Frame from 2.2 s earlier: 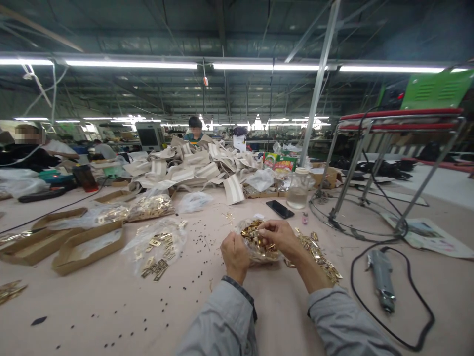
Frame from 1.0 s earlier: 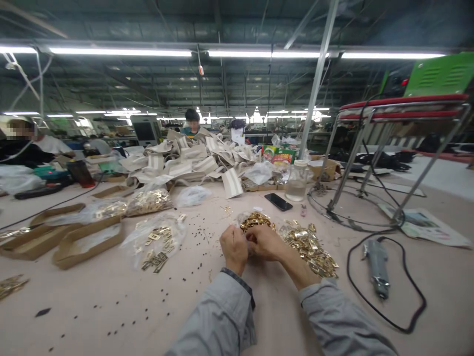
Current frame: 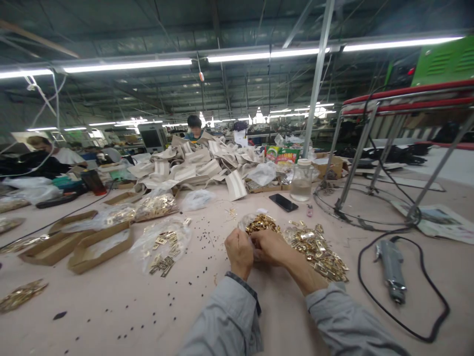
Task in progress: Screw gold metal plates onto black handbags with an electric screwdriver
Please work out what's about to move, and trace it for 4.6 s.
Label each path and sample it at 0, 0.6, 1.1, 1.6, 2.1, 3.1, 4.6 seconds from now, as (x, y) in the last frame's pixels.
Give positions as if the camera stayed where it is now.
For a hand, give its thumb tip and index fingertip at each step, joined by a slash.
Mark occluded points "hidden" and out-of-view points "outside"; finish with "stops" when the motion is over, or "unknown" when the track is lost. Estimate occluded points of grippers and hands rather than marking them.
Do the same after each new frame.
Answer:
small gold metal plate: hidden (259, 234) (279, 215) (291, 208) hidden hidden hidden
right hand: (258, 251)/(255, 250) (258, 235)/(262, 236) (280, 220)/(279, 216) (289, 210)/(288, 208) (259, 253)/(259, 254) (288, 216)/(292, 219) (283, 214)/(287, 219)

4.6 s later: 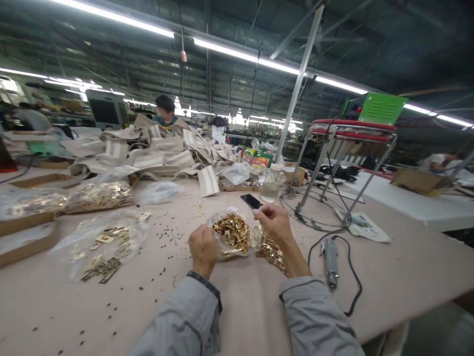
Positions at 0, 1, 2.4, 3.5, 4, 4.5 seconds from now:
clear plastic bag of gold metal plates: (232, 233) (230, 225) (230, 232) (220, 232) (216, 182) (222, 180)
left hand: (212, 230)/(214, 240) (211, 230)/(213, 241) (203, 226)/(205, 236) (211, 228)/(215, 235) (215, 232)/(220, 233) (220, 237)/(224, 234)
right hand: (257, 212)/(259, 217) (228, 240)/(224, 239) (255, 226)/(258, 229) (227, 222)/(228, 231) (224, 169)/(226, 174) (230, 169)/(229, 174)

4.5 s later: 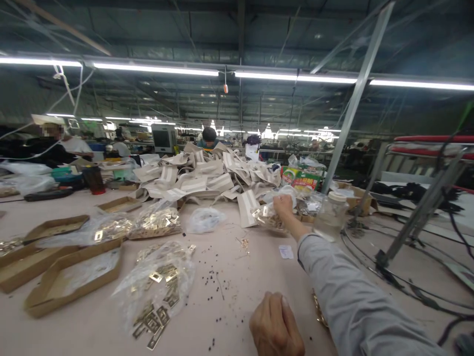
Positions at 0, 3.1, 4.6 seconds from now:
left hand: (281, 305)/(287, 302) (281, 291)/(276, 293) (287, 295)/(283, 303)
right hand: (276, 198)/(275, 204) outside outside

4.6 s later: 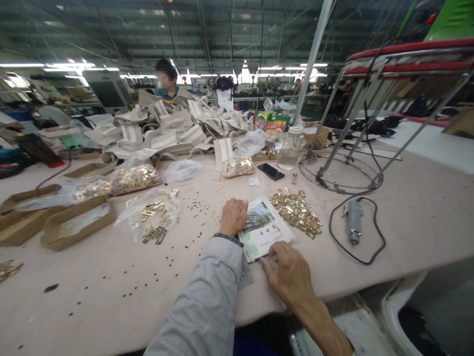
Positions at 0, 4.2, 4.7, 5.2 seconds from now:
paper notebook: (262, 228) (241, 237) (243, 236) (244, 234)
black pen: hidden (279, 176) (307, 165) (296, 260)
left hand: (246, 202)/(246, 209) (223, 193)/(236, 208) unknown
right hand: (268, 261)/(272, 259) (271, 180)/(271, 181) (292, 161)/(289, 160) (281, 242)/(282, 230)

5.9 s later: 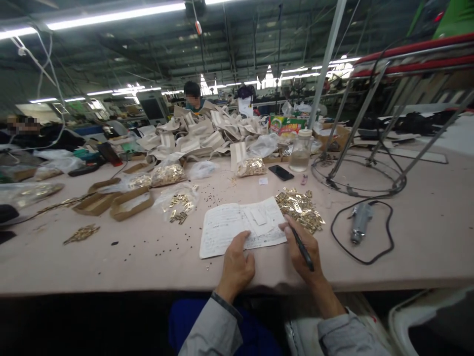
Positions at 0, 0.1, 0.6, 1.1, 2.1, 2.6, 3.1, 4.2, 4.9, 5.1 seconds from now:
black pen: (300, 244) (300, 247) (290, 245) stops
left hand: (248, 255)/(249, 234) (248, 255)/(250, 235) (246, 254)/(256, 245) stops
right hand: (288, 233)/(285, 220) (284, 235)/(280, 224) (268, 240)/(268, 245) (268, 241)/(268, 248) stops

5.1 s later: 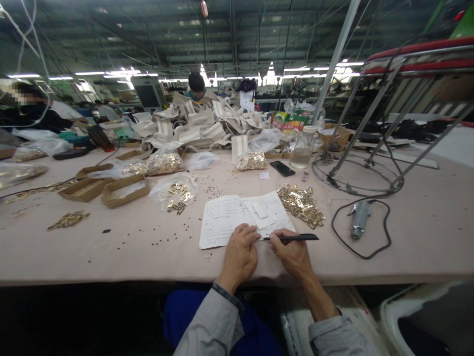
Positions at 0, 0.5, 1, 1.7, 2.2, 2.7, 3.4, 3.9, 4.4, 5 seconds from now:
paper notebook: (245, 218) (245, 218) (245, 218) (245, 218) (245, 218) (245, 218) (245, 218) (238, 220) (252, 217) (265, 213)
black pen: (292, 237) (291, 237) (293, 238) (295, 237) (294, 238) (296, 237) (308, 242) (262, 222) (255, 224) hidden
left hand: (249, 248)/(262, 238) (248, 248)/(262, 238) (249, 248)/(262, 238) (248, 248)/(262, 238) (248, 248)/(262, 238) (248, 248)/(262, 238) (249, 245)/(259, 234) (207, 243)/(195, 235) (225, 218)/(225, 221) (261, 240)/(260, 231)
right hand: (271, 235)/(271, 243) (271, 235)/(272, 244) (273, 234)/(273, 242) (276, 234)/(275, 240) (276, 234)/(275, 241) (276, 234)/(276, 242) (285, 231)/(283, 234) (270, 214)/(259, 201) (284, 222)/(285, 217) (283, 220)/(283, 217)

